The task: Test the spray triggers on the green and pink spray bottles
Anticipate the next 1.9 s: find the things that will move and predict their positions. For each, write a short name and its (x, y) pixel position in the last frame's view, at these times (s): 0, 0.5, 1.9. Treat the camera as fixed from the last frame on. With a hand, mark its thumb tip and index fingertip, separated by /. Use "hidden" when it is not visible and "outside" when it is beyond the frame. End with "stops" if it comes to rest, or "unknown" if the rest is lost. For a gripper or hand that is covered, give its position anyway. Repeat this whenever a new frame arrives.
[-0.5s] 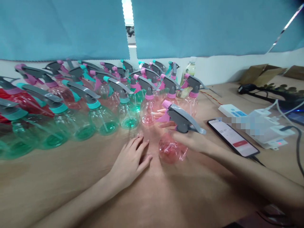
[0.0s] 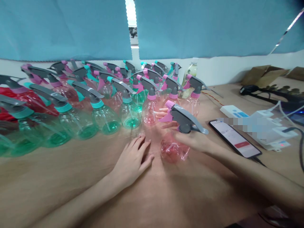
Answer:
right hand: (172, 132)/(159, 108) (169, 132)/(159, 121) (176, 133)/(173, 130)

